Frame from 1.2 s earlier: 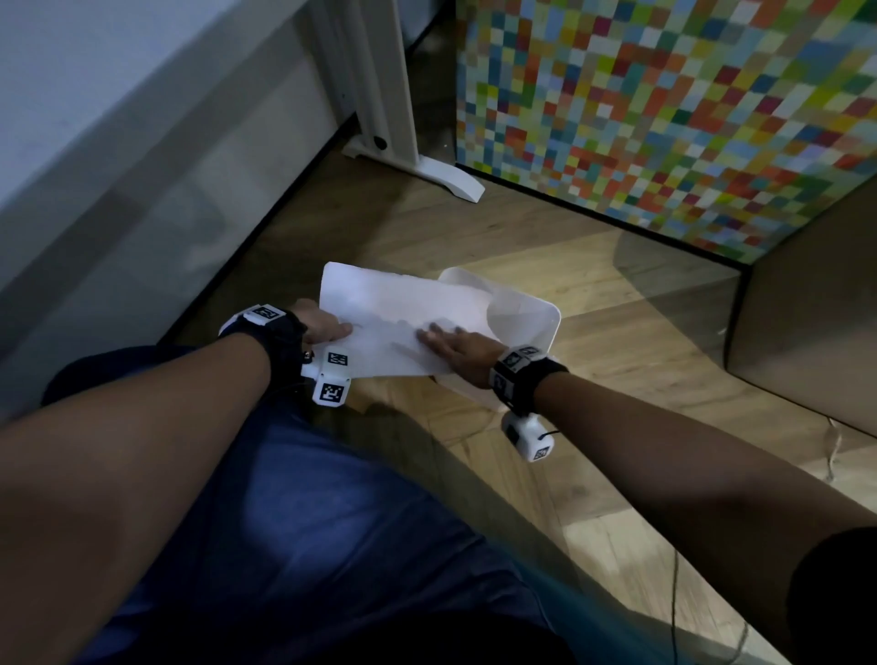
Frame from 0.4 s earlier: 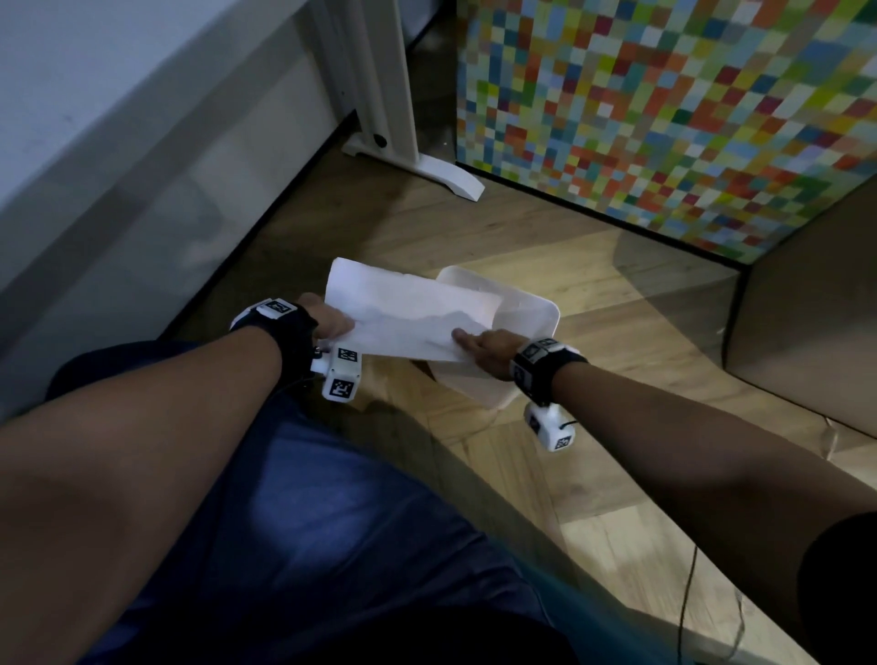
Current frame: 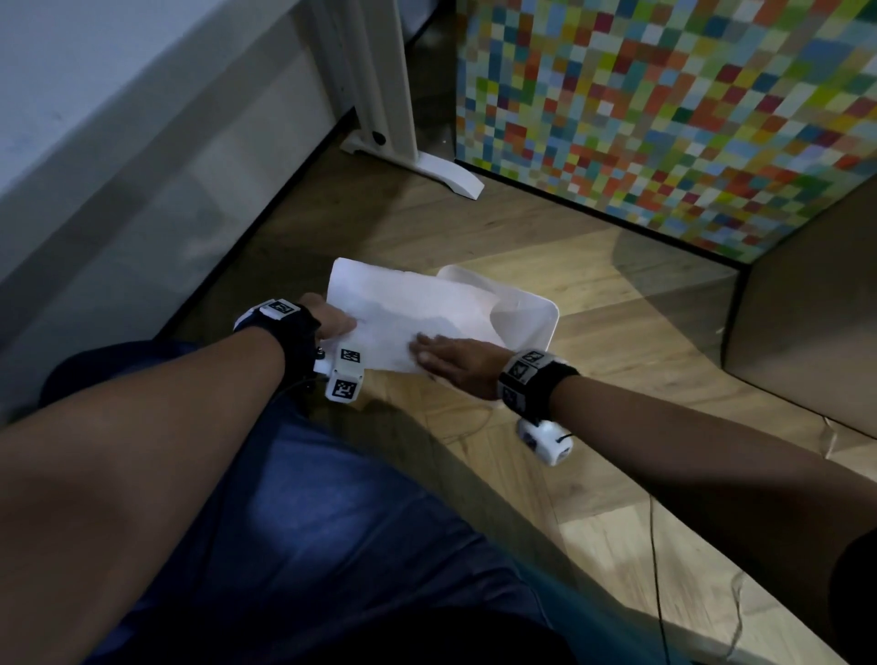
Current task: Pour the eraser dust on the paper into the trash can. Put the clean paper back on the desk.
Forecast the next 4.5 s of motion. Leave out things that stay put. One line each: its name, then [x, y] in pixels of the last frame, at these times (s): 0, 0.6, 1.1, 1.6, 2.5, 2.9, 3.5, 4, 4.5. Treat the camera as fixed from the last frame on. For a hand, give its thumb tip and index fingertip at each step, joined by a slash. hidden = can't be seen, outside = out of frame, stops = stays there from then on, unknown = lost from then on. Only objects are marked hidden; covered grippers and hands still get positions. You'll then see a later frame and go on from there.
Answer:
white sheet of paper: [408, 317] [412, 319] [404, 314] [407, 319] [404, 315] [468, 146] outside outside outside
left hand: [355, 324]/[327, 322] [352, 325]/[320, 322] [345, 324]/[320, 320] [338, 323]/[313, 319] [335, 312]/[291, 307] [349, 162]/[313, 152] outside outside outside
right hand: [418, 355]/[410, 343] [391, 336]/[385, 314] [401, 350]/[392, 335] [494, 310]/[501, 306] [497, 315]/[506, 319] [631, 139]/[666, 140] outside outside outside

